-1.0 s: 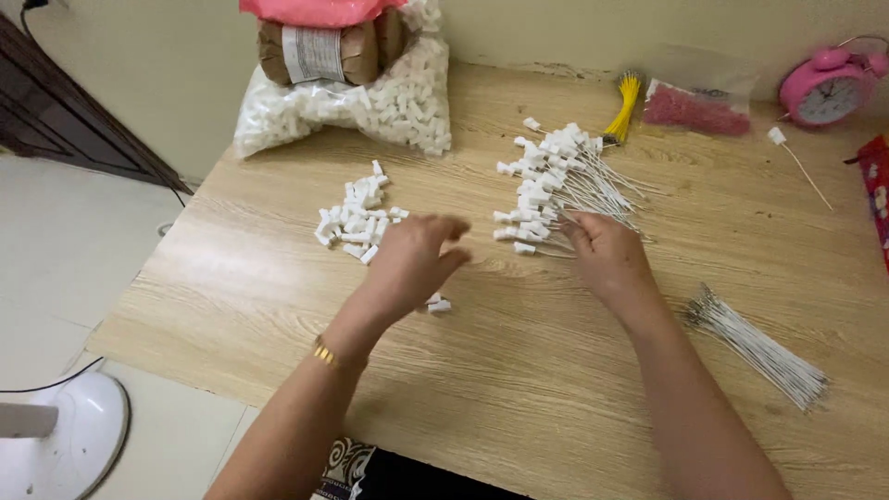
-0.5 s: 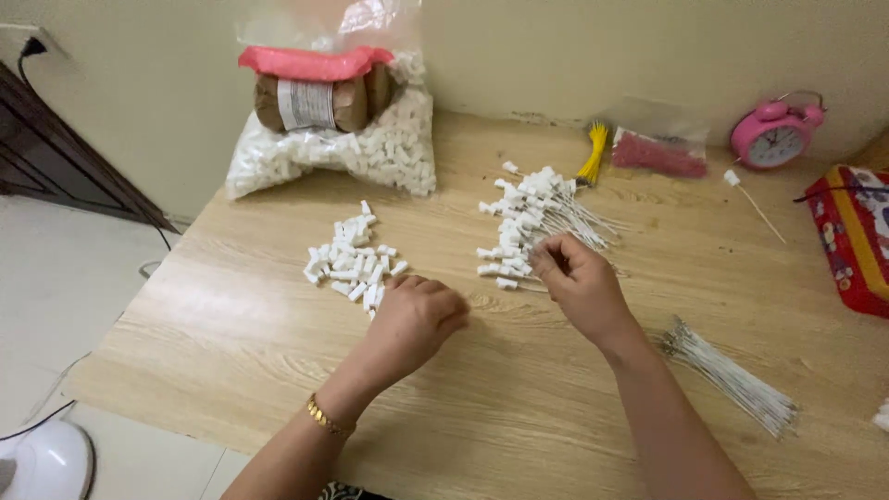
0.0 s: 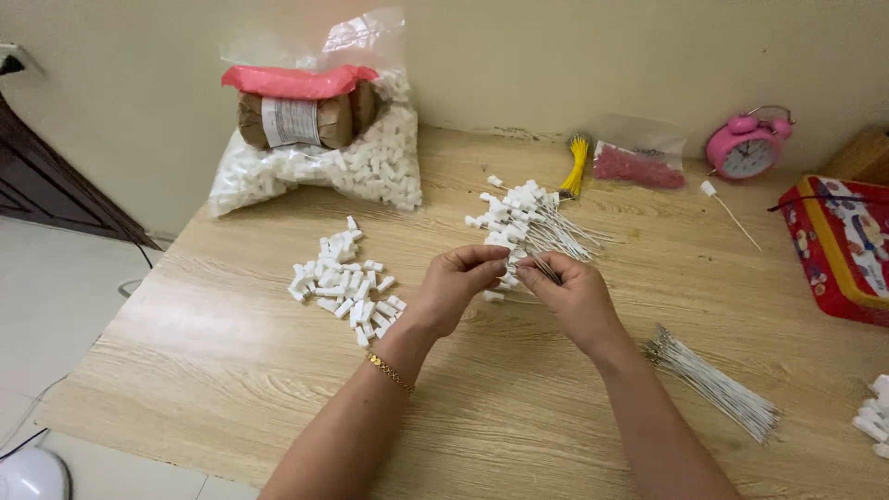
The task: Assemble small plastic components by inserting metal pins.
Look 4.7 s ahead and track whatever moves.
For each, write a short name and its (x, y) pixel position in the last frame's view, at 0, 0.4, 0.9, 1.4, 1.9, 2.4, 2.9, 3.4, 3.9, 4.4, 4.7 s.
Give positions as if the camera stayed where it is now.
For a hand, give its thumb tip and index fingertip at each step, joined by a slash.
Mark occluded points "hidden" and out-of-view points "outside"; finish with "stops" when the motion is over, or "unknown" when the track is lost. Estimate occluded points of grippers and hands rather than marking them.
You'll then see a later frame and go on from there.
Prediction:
small bunch of white wires with metal pins: (545, 268) (547, 270) (539, 272) (538, 276) (534, 273) (534, 261) (528, 266) (527, 273) (536, 267) (537, 275) (538, 276)
left hand: (501, 266)/(504, 250) (499, 269)/(512, 251) (488, 254)/(492, 255) (501, 261)/(500, 269) (506, 262)/(504, 270) (408, 295)/(407, 280) (415, 301)/(415, 302) (427, 311)/(428, 305) (440, 317)/(439, 307) (507, 271)/(507, 270) (507, 270)/(507, 270)

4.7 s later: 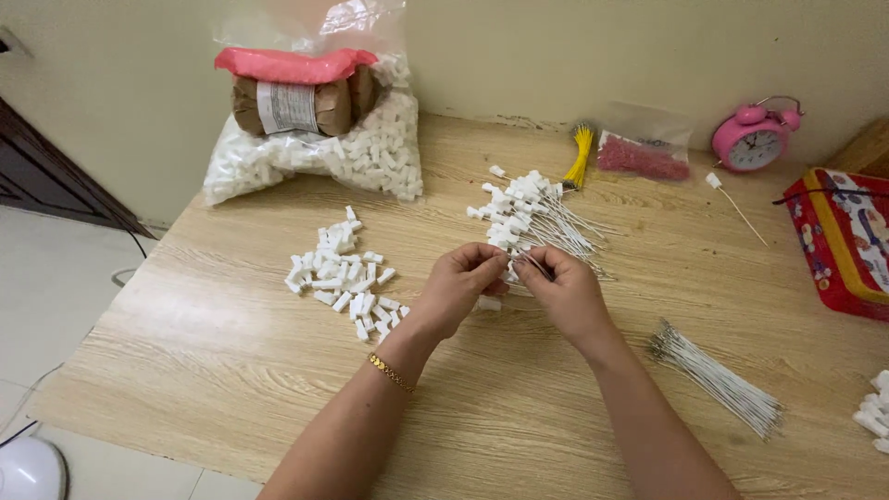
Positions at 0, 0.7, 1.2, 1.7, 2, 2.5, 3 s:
small bunch of white wires with metal pins: (538, 265) (535, 265) (530, 267) (528, 266) (523, 253) (535, 248) (535, 262)
left hand: (506, 259)/(506, 259) (483, 244)/(488, 248) (489, 246)/(488, 255) (495, 249)/(492, 259) (455, 252)/(443, 227) (399, 270)/(395, 265) (498, 258)/(507, 255)
right hand: (520, 270)/(516, 267) (519, 276)/(520, 268) (515, 274)/(513, 267) (517, 273)/(515, 270) (518, 265)/(514, 264) (532, 250)/(517, 252) (521, 268)/(523, 268)

